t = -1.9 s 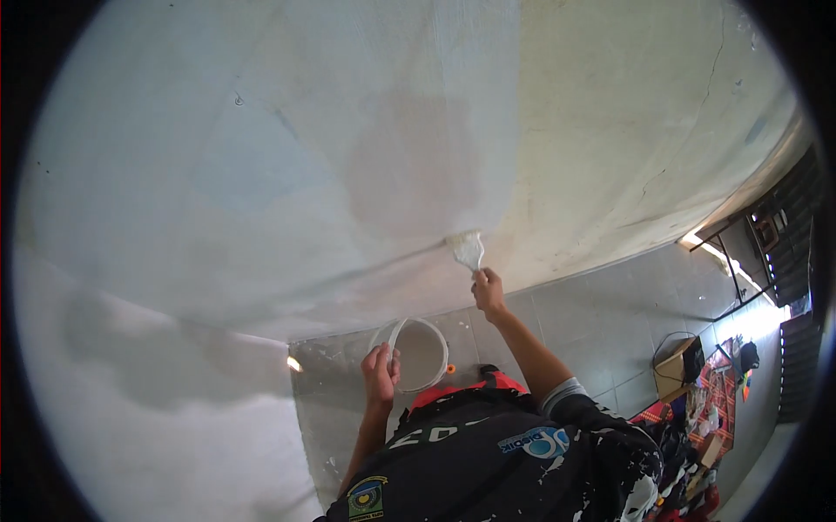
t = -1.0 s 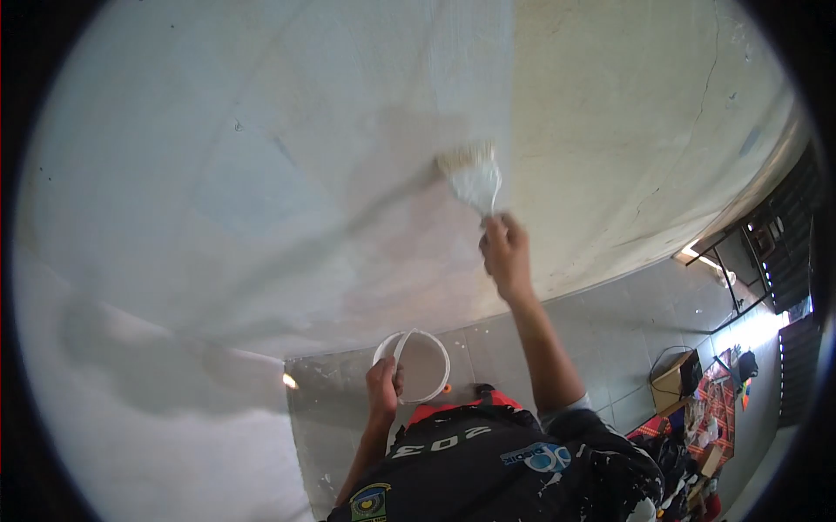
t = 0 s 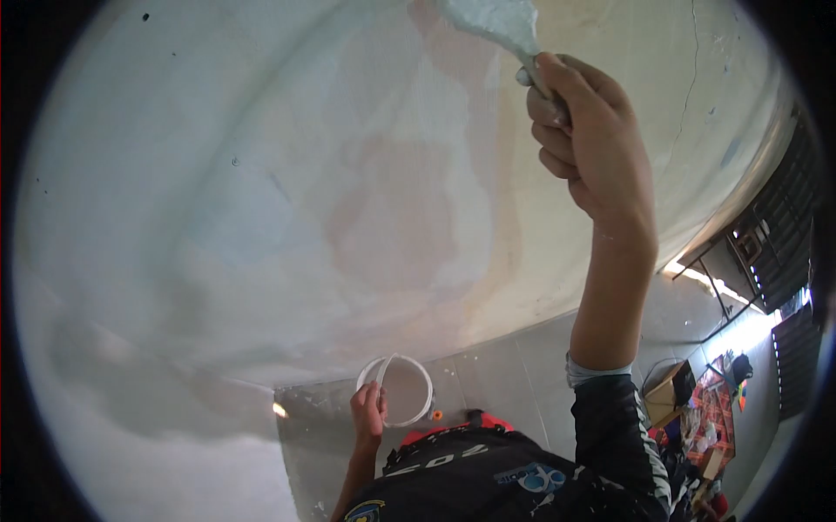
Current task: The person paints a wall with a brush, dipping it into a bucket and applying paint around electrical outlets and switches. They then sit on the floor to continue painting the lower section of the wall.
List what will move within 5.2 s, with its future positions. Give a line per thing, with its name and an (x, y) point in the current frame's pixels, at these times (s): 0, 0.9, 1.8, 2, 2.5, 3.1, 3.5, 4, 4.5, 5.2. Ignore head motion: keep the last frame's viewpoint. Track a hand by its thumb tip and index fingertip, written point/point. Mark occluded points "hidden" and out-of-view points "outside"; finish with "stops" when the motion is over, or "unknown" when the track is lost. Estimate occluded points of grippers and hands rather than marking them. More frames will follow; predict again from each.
wide white paintbrush: (503, 23) (560, 50) (529, 128) (550, 147) (506, 263) (593, 57) (508, 300) (564, 166) (501, 307) (512, 244)
small white paint bucket: (396, 390) (447, 381) (423, 387) (427, 385) (439, 386) (429, 397) (425, 401) (429, 396) (423, 394) (428, 387)
left hand: (372, 379)/(384, 390) (431, 370)/(440, 380) (411, 371)/(418, 382) (416, 371)/(422, 382) (426, 375)/(432, 386) (418, 384)/(424, 395) (417, 386)/(423, 397) (420, 385)/(424, 397) (417, 385)/(419, 396) (417, 377)/(421, 388)
right hand: (550, 63)/(560, 102) (588, 96)/(591, 125) (552, 165)/(552, 187) (578, 181)/(577, 206) (521, 276)/(521, 288) (617, 91)/(619, 112) (516, 305)/(514, 314) (578, 205)/(576, 223) (508, 314)/(506, 321) (518, 267)/(514, 277)

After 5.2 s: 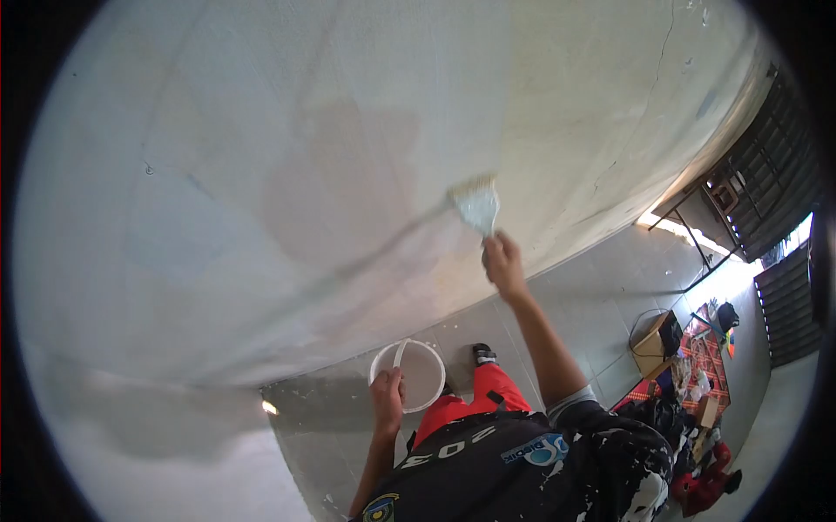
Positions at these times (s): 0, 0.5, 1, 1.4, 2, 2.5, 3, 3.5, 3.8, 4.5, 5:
wide white paintbrush: (479, 210) (465, 249) (455, 260) (484, 310) (530, 286) (563, 276) (571, 275) (559, 313) (520, 342) (512, 343) (505, 344)
small white paint bucket: (408, 375) (402, 382) (394, 377) (406, 374) (446, 349) (496, 330) (517, 327) (535, 328) (538, 332) (538, 339) (509, 342)
left hand: (394, 365)/(400, 377) (388, 374)/(396, 384) (381, 370)/(389, 380) (395, 364)/(400, 376) (437, 335)/(442, 348) (485, 311)/(486, 328) (507, 303)/(507, 322) (522, 304)/(524, 315) (523, 317)/(524, 328) (530, 321)/(535, 336) (490, 329)/(499, 341)
right hand: (489, 235)/(485, 247) (475, 261)/(472, 274) (462, 277)/(463, 288) (498, 322)/(495, 332) (545, 305)/(543, 316) (577, 295)/(574, 305) (595, 283)/(596, 294) (586, 309)/(575, 301) (536, 338)/(531, 338) (505, 355)/(503, 354) (527, 334)/(531, 341)

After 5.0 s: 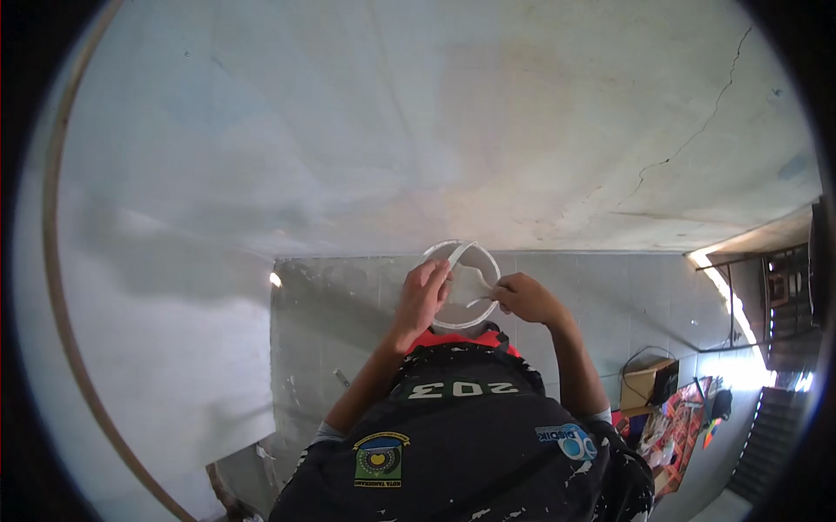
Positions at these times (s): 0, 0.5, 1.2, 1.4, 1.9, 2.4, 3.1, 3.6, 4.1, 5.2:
wide white paintbrush: (469, 288) (427, 301) (474, 212) (482, 205) (505, 147) (485, 210) (524, 46) (509, 133) (486, 86) (473, 150)
small white paint bucket: (460, 283) (369, 276) (374, 293) (371, 296) (384, 277) (384, 285) (385, 280) stops
left hand: (443, 260)/(453, 278) (369, 258)/(377, 277) (335, 271)/(349, 285) (342, 275)/(356, 290) (357, 259)/(367, 275) (360, 261)/(370, 277) (363, 259)/(371, 274) (376, 260)/(381, 278) stops
right hand: (495, 289)/(499, 299) (451, 323)/(443, 329) (477, 229)/(470, 236) (486, 221)/(480, 229) (508, 177)/(501, 193) (489, 223)/(487, 234) (534, 85)/(524, 109) (517, 152)/(514, 174) (490, 123)/(483, 148) (472, 176)/(468, 191)

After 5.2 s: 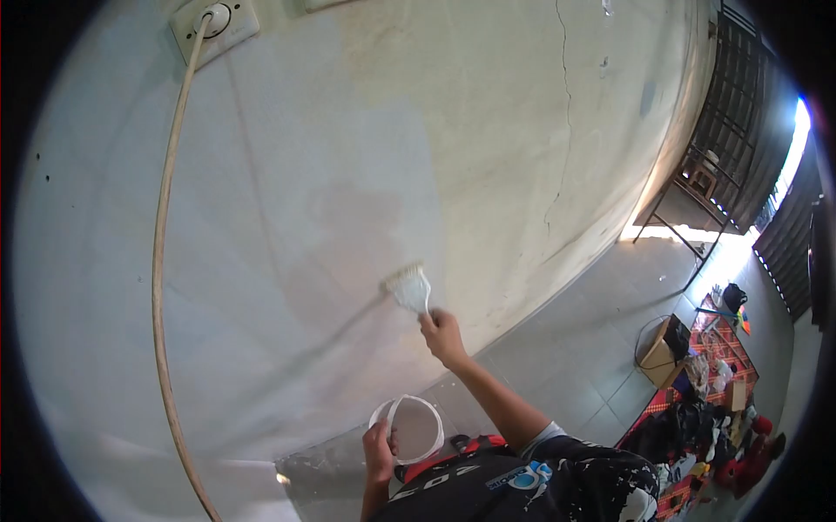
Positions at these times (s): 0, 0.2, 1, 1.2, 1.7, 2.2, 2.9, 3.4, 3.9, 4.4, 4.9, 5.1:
wide white paintbrush: (411, 291) (443, 336) (457, 345) (448, 365) (427, 411) hidden hidden (428, 422) (446, 421) (446, 352) (450, 329) (474, 304)
small white paint bucket: (406, 429) (408, 430) (417, 411) (412, 413) (409, 411) (414, 415) (417, 416) (406, 417) (402, 415) (394, 427) (384, 448) (388, 445)
left hand: (382, 417)/(395, 426) (388, 411)/(401, 421) (401, 393)/(411, 407) (397, 399)/(407, 414) (395, 395)/(408, 412) (397, 404)/(408, 421) (398, 400)/(407, 419) (389, 402)/(401, 416) (376, 402)/(391, 415) (363, 422)/(379, 432) (354, 441)/(371, 450) (363, 434)/(378, 443)
right hand: (422, 312)/(425, 325) (453, 347)/(452, 358) (476, 361)/(483, 369) (472, 377)/(480, 378) (454, 408)/(449, 400) (422, 436)/(422, 434) (422, 429)/(422, 426) (455, 412)/(463, 418) (475, 420)/(472, 427) (461, 362)/(462, 371) (461, 342)/(460, 351) (489, 318)/(492, 319)

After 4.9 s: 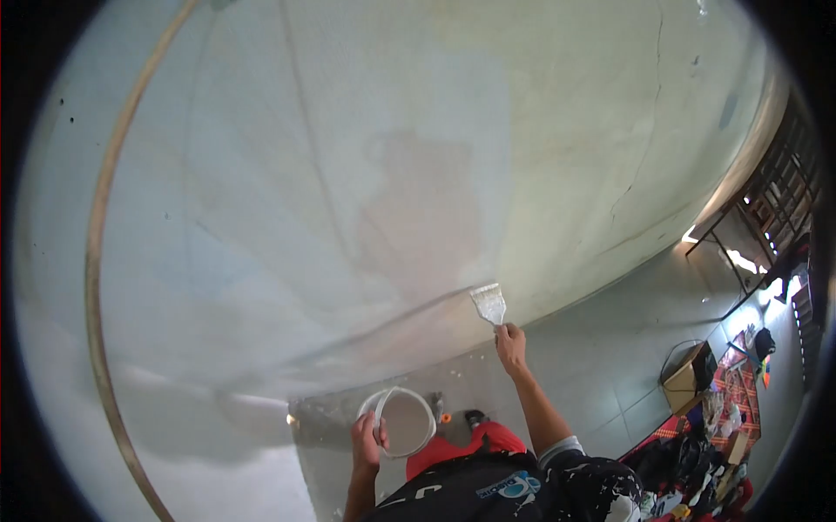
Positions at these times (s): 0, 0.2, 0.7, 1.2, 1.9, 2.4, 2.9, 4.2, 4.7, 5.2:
wide white paintbrush: (491, 307) (522, 287) (536, 50) (497, 72) outside outside outside outside outside outside
small white paint bucket: (397, 422) (402, 419) (430, 400) (421, 414) (422, 416) (417, 423) (416, 423) (411, 421) stops
left hand: (368, 409)/(383, 421) (379, 402)/(392, 414) (411, 382)/(421, 396) (414, 389)/(421, 401) (411, 393)/(419, 406) (410, 398)/(417, 412) (408, 401)/(415, 414) (401, 398)/(409, 408) stops
right hand: (500, 323)/(497, 332) (535, 306)/(537, 307) (593, 115)/(588, 81) (545, 107)/(542, 84) (525, 5)/outside outside (507, 4)/outside outside (433, 5)/outside outside

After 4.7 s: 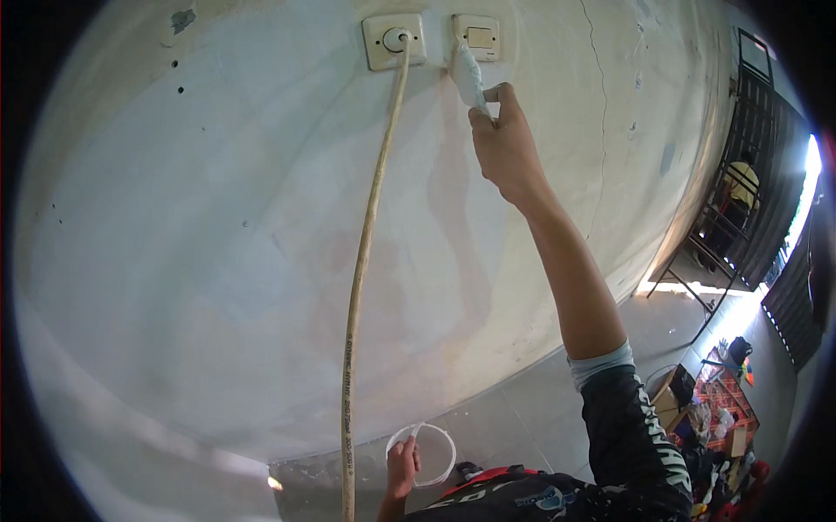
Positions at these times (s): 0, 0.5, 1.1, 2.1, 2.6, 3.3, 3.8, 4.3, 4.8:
wide white paintbrush: (468, 76) (455, 64) (455, 73) (461, 86) (451, 113) (473, 88) (460, 89) (518, 86) (493, 112)
small white paint bucket: (422, 454) (420, 454) (419, 454) (420, 455) (421, 455) (420, 452) (421, 455) (438, 448) (477, 412)
left hand: (410, 433)/(418, 446) (409, 435)/(416, 448) (407, 436)/(415, 448) (407, 436)/(415, 449) (406, 437)/(413, 449) (405, 437)/(414, 449) (410, 434)/(417, 447) (420, 429)/(430, 438) (444, 403)/(455, 411)
right hand: (477, 114)/(484, 105) (456, 99)/(468, 86) (459, 107)/(465, 103) (472, 112)/(473, 113) (471, 145)/(468, 148) (493, 122)/(496, 110) (491, 123)/(489, 107) (548, 115)/(543, 99) (504, 163)/(506, 125)

